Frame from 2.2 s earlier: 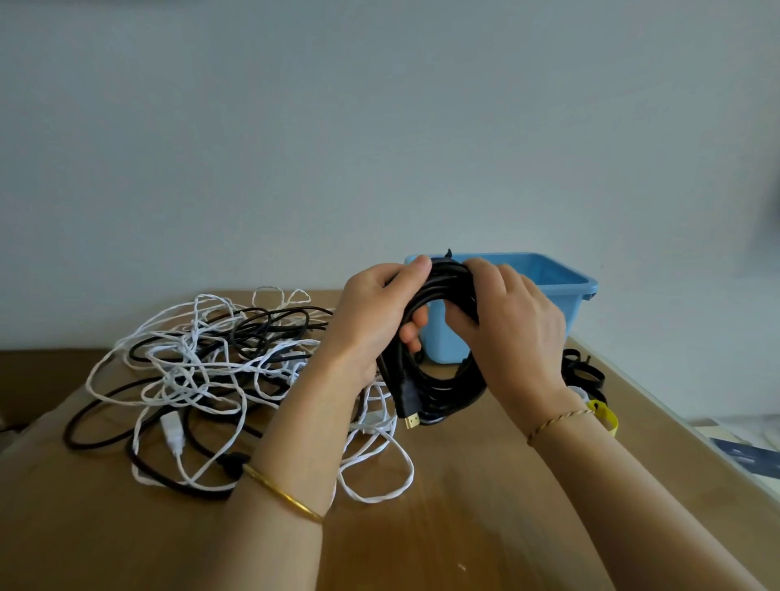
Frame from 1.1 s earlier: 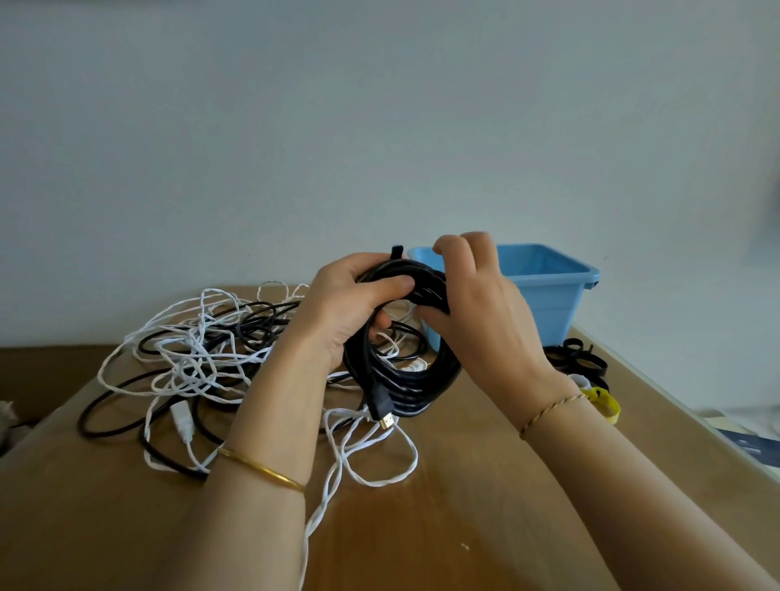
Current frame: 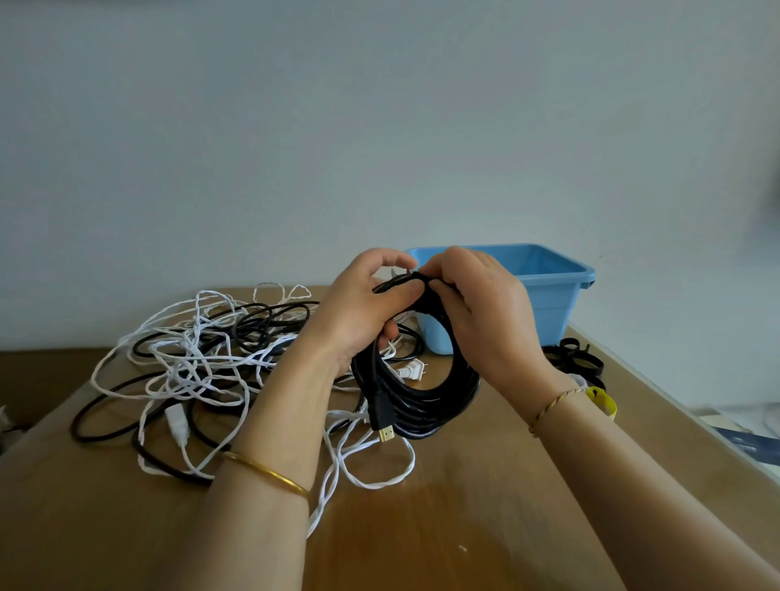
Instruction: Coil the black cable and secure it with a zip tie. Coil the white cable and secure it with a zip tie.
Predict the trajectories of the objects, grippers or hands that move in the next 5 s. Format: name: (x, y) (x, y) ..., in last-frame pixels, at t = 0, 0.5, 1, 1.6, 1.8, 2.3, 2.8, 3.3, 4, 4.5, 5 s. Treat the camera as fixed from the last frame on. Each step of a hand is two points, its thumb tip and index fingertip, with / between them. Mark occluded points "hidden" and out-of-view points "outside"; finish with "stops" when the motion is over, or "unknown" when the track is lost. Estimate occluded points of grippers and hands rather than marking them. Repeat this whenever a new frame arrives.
coiled black HDMI cable: (416, 357) (430, 360) (440, 365) (439, 362) (440, 358) (442, 359) (449, 364) (429, 347) (429, 344) (444, 353) (495, 395)
black hook-and-loop cable tie: (422, 279) (458, 268) (470, 263) (469, 256) (469, 256) (452, 312) (448, 321) (416, 287) (417, 277) (435, 279) (461, 338)
left hand: (417, 279)/(420, 265) (427, 289)/(429, 278) (440, 297)/(446, 287) (444, 298)/(446, 288) (445, 291)/(444, 278) (456, 291)/(451, 279) (456, 289)/(452, 280) (404, 266)/(397, 262) (406, 265)/(400, 262) (418, 266)/(417, 267) (447, 321)/(456, 328)
right hand: (439, 275)/(431, 277) (442, 274)/(460, 272) (453, 271)/(461, 273) (449, 269)/(476, 278) (445, 267)/(459, 278) (447, 268)/(473, 252) (448, 267)/(477, 249) (444, 298)/(429, 285) (426, 275)/(423, 278) (432, 273)/(450, 255) (473, 326)/(474, 332)

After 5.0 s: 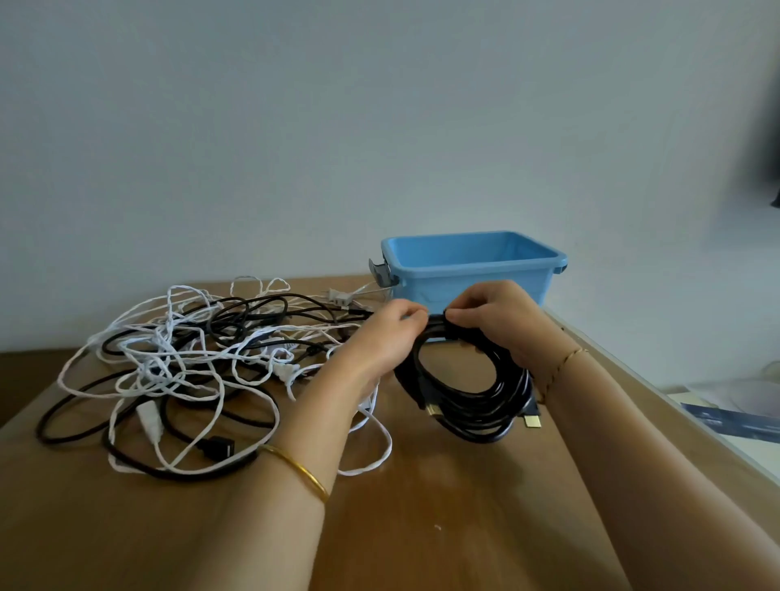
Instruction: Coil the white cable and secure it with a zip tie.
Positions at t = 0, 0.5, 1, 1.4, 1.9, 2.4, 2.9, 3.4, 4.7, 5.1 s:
coiled black HDMI cable: (466, 378) (475, 395) (457, 415) stops
white extension cord: (363, 429) (363, 429) (296, 433) (282, 390) (307, 454) (342, 539) (360, 510) (314, 476) (278, 414) (203, 464)
left hand: (422, 308)/(431, 315) (336, 308)/(358, 297) (324, 402)/(320, 381) (264, 291)/(283, 265) (262, 302)/(308, 314) (298, 429)/(306, 424) (363, 438)/(352, 409) (292, 286)/(293, 262) (152, 190)/(203, 188) (261, 207)/(297, 200)
right hand: (448, 313)/(449, 319) (478, 329)/(471, 321) (374, 307)/(358, 293) (410, 241)/(400, 215) (407, 344)/(413, 366) (358, 360)/(355, 367) (356, 377)/(354, 384) (378, 309)/(339, 294) (360, 337)/(346, 339) (317, 338)/(314, 316)

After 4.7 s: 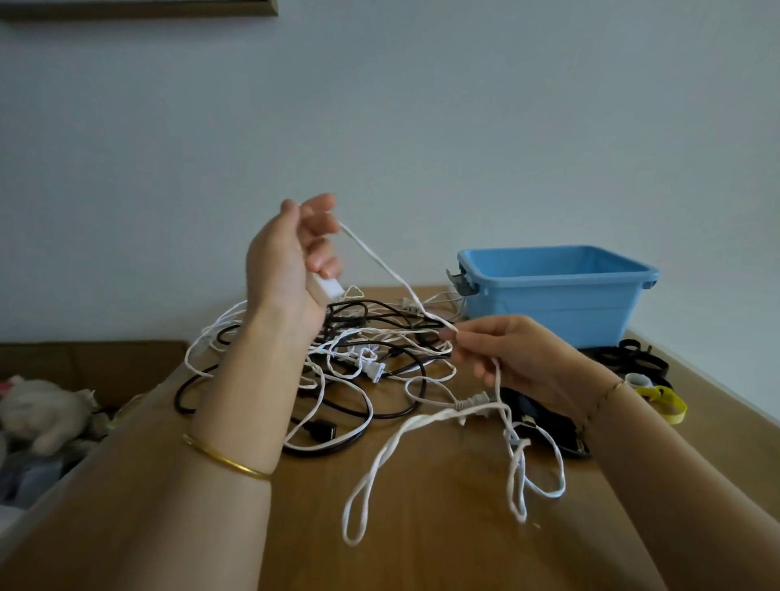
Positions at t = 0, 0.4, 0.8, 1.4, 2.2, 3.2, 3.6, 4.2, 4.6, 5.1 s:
white extension cord: (453, 378) (448, 400) (446, 395) (460, 380) (469, 354) (405, 365) (429, 326) (398, 336) (437, 332) (445, 325)
left hand: (296, 203)/(339, 201) (392, 216)/(418, 210) (401, 219)/(435, 214) (351, 235)/(348, 189) (445, 319)/(475, 346) (299, 194)/(341, 195) (390, 225)/(442, 236) (308, 217)/(316, 213) (349, 245)/(330, 201) (424, 281)/(435, 280)
right hand: (454, 338)/(438, 340) (418, 335)/(411, 317) (407, 362)/(401, 360) (414, 336)/(409, 344) (445, 282)/(451, 295) (449, 390)/(461, 395) (420, 295)/(406, 304) (408, 387)/(391, 381) (445, 277)/(407, 314) (467, 318)/(448, 277)

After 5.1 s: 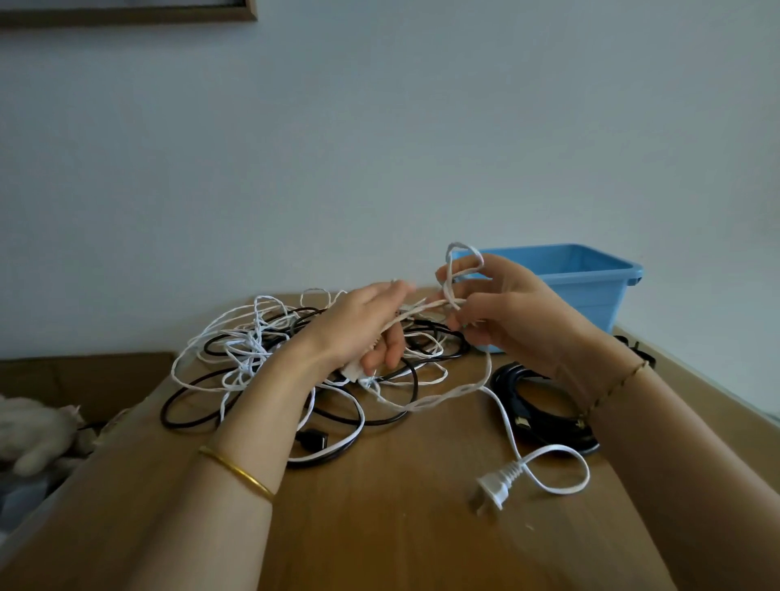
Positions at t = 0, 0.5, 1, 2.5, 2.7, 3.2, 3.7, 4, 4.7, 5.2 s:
white extension cord: (433, 329) (421, 301) (431, 310) (348, 277) (334, 281) (345, 299) (409, 324) (395, 319) (358, 288) (385, 282)
left hand: (411, 286)/(422, 284) (336, 263)/(336, 295) (357, 252)/(367, 267) (318, 228)/(367, 221) (300, 231)/(334, 210) (322, 238)/(327, 219) (433, 276)/(457, 327) (410, 269)/(460, 288) (306, 222)/(324, 219) (359, 206)/(378, 198)
right hand: (454, 321)/(435, 281) (457, 292)/(474, 295) (468, 354)/(465, 361) (468, 309)/(477, 346) (414, 348)/(442, 384) (369, 365)/(405, 407) (445, 285)/(460, 288) (431, 294)/(447, 316) (430, 405)/(437, 419) (387, 379)/(411, 403)

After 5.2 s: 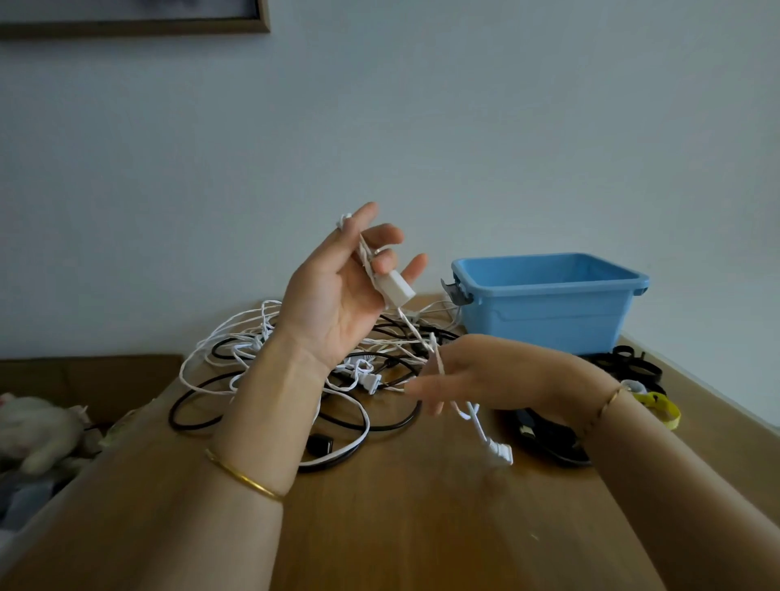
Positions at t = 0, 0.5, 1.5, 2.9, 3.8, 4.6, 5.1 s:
white extension cord: (392, 289) (403, 285) (401, 284) (382, 294) (359, 285) (394, 311) (400, 332)
left hand: (369, 216)/(388, 207) (363, 199)/(397, 188) (367, 226)/(406, 212) (392, 282)/(386, 239) (343, 249)/(362, 262) (410, 296)/(409, 322) (423, 325)/(416, 354)
right hand: (394, 385)/(417, 409) (463, 348)/(465, 347) (415, 325)/(408, 332) (444, 289)/(447, 296) (466, 440)/(485, 458) (449, 286)/(428, 258) (412, 311)/(413, 307)

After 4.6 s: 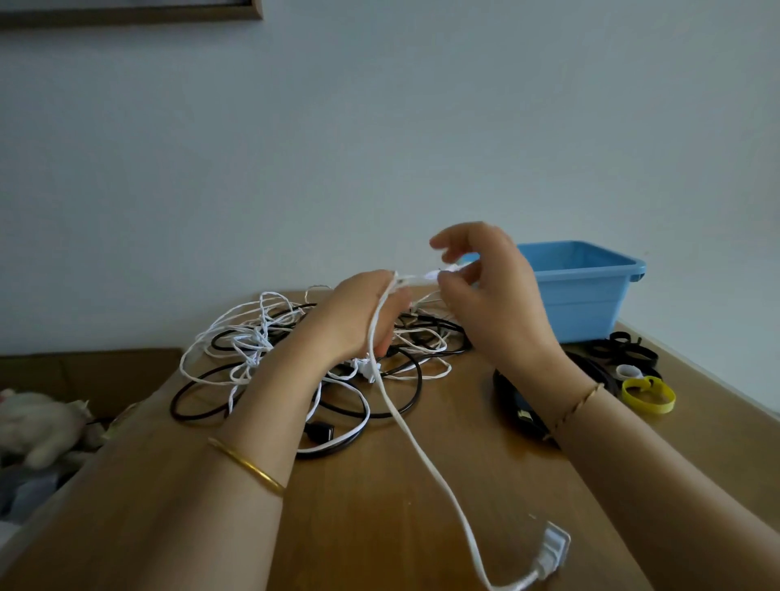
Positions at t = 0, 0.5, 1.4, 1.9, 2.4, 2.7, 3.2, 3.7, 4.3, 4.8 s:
white extension cord: (392, 299) (399, 320) (377, 317) (390, 309) (356, 268) (314, 267) (393, 299) (405, 323) (349, 270) (349, 291)
left hand: (408, 284)/(407, 309) (422, 313)/(415, 341) (376, 253)/(392, 285) (406, 261)/(421, 292) (323, 222)/(354, 204) (267, 233)/(281, 224) (405, 278)/(414, 278) (422, 284)/(452, 317) (320, 220)/(350, 203) (336, 247)/(344, 252)
right hand: (446, 273)/(425, 245) (410, 298)/(411, 294) (484, 298)/(476, 318) (438, 296)/(439, 304) (408, 340)/(387, 327) (392, 374)/(369, 378) (435, 305)/(446, 320) (473, 251)/(461, 279) (439, 330)/(440, 347) (392, 395)/(402, 422)

